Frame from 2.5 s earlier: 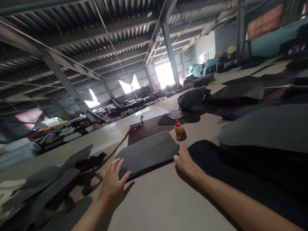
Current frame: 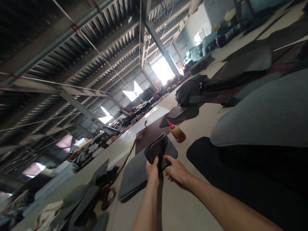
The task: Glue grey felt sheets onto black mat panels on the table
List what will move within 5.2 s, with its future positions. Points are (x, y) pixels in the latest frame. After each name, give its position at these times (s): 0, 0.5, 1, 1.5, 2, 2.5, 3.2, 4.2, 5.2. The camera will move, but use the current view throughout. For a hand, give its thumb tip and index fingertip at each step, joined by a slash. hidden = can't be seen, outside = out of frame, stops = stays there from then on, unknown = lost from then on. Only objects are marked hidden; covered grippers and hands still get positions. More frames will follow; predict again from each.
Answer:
left hand: (157, 157)/(154, 155) (154, 156)/(153, 155) (155, 156)/(154, 155) (157, 157)/(156, 156) (159, 160)/(156, 159) (157, 162)/(153, 156) (150, 153)/(153, 151) (150, 153)/(153, 152) (153, 152)/(154, 153)

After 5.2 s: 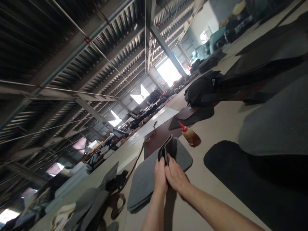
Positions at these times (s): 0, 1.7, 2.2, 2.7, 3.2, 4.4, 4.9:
left hand: (163, 158)/(165, 158) (157, 161)/(161, 159) (154, 157)/(161, 157) (155, 154)/(162, 156) (157, 155)/(162, 157) unknown
right hand: (168, 167)/(166, 154) (163, 175)/(162, 162) (165, 173)/(163, 162) (165, 172)/(163, 162) (165, 173)/(163, 162) (163, 174)/(162, 161) (162, 174)/(161, 162)

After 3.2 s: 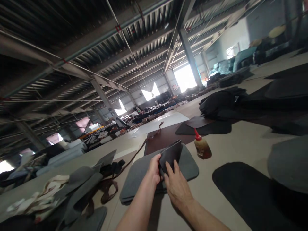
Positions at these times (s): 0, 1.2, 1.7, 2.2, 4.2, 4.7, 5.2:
right hand: (167, 175)/(167, 163) (165, 175)/(166, 163) (164, 176)/(165, 163) (164, 175)/(165, 163) (168, 170)/(173, 160) (177, 169)/(178, 164) (178, 167)/(177, 166)

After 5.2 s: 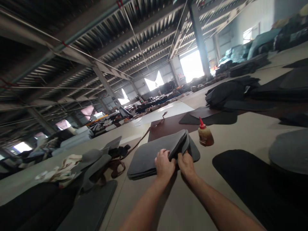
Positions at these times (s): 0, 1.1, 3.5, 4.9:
stack of grey felt mats: (160, 154) (155, 150) (161, 171) (161, 171)
left hand: (173, 159)/(172, 152) (152, 136)/(149, 135) outside outside

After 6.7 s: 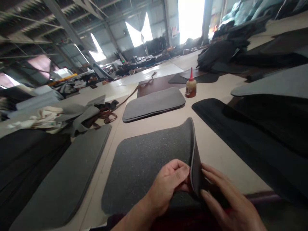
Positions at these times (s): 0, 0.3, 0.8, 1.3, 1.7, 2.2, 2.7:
black mat panel: (197, 172) (197, 172) (211, 177) (223, 181) (223, 181) (219, 178) (210, 176)
left hand: (191, 167)/(190, 174) (193, 167)/(190, 176) (197, 164)/(194, 171) (199, 160)/(194, 169) (200, 161)/(193, 169) (188, 157)/(183, 166) (169, 150)/(167, 154)
right hand: (204, 190)/(200, 171) (204, 191)/(200, 172) (221, 186)/(211, 164) (242, 180)/(233, 165) (236, 178)/(234, 162) (235, 173)/(232, 162) (232, 172)/(228, 162)

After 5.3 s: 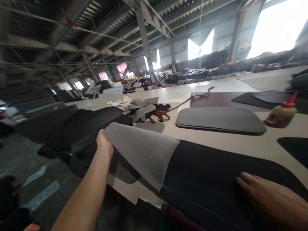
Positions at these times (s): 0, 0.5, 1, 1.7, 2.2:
grey felt sheet: (143, 153) (148, 154) (167, 136) (209, 151) (202, 144)
left hand: (102, 124)/(106, 124) (111, 119)/(113, 119) unknown

